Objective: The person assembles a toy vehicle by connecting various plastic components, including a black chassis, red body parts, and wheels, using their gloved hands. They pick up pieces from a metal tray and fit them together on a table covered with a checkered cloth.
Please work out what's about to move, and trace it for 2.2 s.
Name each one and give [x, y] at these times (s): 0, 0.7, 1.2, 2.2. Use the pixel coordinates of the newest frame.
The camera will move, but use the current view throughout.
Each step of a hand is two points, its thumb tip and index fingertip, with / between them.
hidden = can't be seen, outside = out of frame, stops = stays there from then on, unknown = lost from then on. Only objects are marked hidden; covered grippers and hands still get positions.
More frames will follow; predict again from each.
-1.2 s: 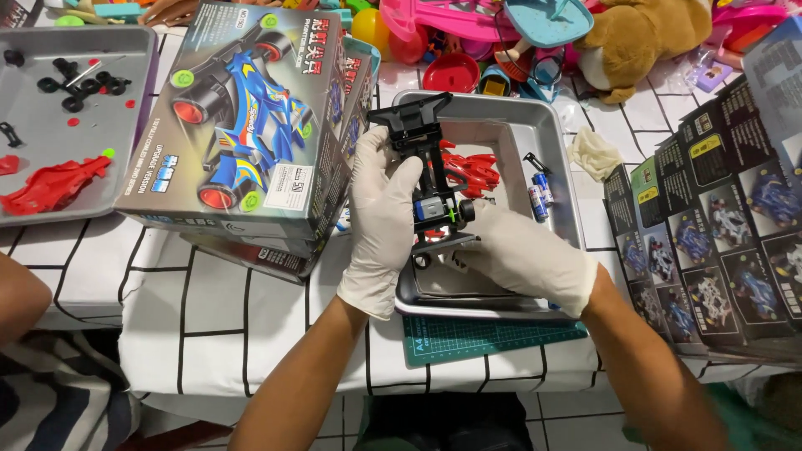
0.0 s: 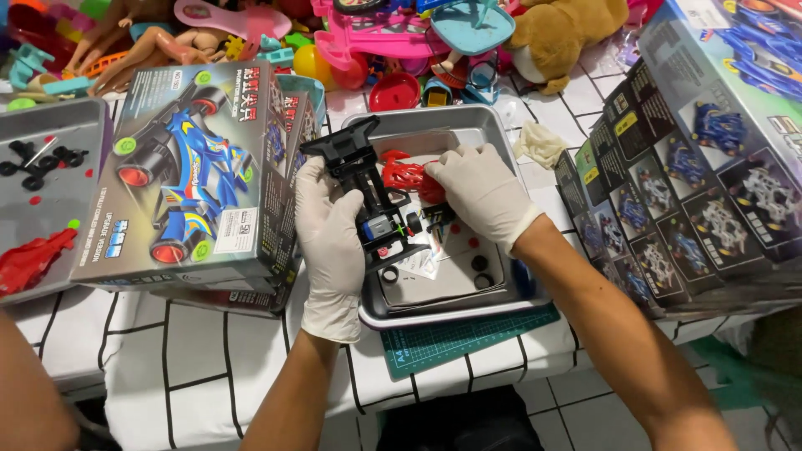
black toy car chassis: [365, 194] [368, 194] [394, 203] [416, 227]
red toy car body shell: [412, 179] [392, 199] stops
left hand: [358, 198]/[333, 153] [362, 197]/[339, 157] [380, 204]/[361, 159] [413, 195]/[414, 202]
right hand: [450, 180]/[436, 174] [440, 189]/[430, 182] [455, 183]/[457, 183] [422, 198]/[422, 178]

